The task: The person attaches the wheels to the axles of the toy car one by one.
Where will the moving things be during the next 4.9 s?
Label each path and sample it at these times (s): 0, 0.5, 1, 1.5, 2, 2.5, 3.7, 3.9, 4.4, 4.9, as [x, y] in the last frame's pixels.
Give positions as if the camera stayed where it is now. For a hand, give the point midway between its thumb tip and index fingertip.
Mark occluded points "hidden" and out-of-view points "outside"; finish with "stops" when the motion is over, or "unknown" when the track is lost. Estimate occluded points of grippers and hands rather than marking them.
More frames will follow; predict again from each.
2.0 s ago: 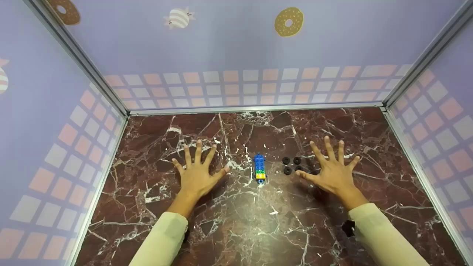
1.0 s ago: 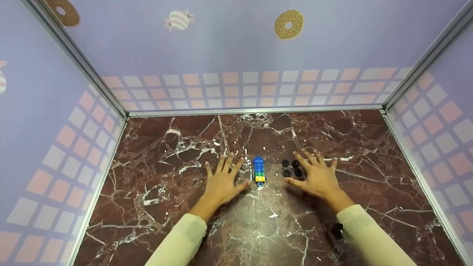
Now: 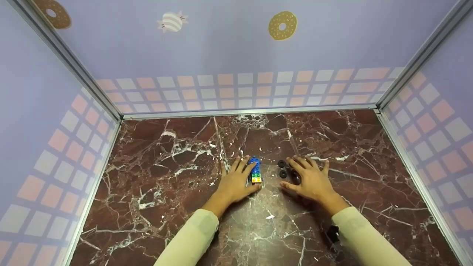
left hand: [256, 170] [256, 168] [257, 168] [258, 169] [257, 168] [257, 166] [251, 161] stops

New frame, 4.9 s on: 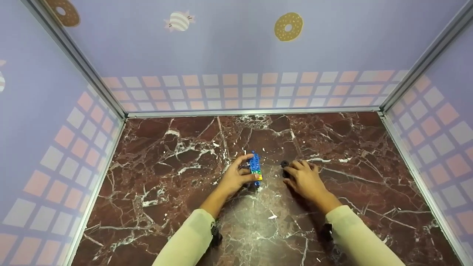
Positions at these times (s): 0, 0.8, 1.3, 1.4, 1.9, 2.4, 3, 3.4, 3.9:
small black toy wheel: [286, 174] [285, 171] [285, 167] [285, 168] [285, 165] [284, 164] [279, 165] [276, 167] [274, 169]
right hand: [281, 171] [283, 167] [284, 165] [284, 164] [284, 162] [281, 161] [276, 161] [272, 164] [269, 167]

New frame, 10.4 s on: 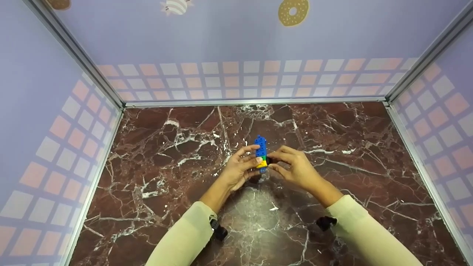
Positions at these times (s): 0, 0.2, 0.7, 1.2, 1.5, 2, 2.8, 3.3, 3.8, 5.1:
small black toy wheel: hidden hidden hidden hidden [300, 166] [300, 166] [300, 165] [301, 165] [301, 163] [289, 157]
right hand: [265, 159] [266, 159] [270, 158] [280, 158] [285, 160] [291, 161] [295, 163] [296, 163] [297, 161] [285, 155]

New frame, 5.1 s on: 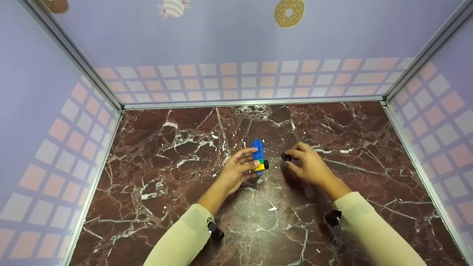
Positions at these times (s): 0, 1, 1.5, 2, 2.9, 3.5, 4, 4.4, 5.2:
small black toy wheel: [287, 157] [283, 154] [281, 152] [279, 151] [276, 149] [275, 148] [272, 148] stops
right hand: [283, 155] [278, 151] [276, 150] [274, 149] [271, 147] [269, 146] stops

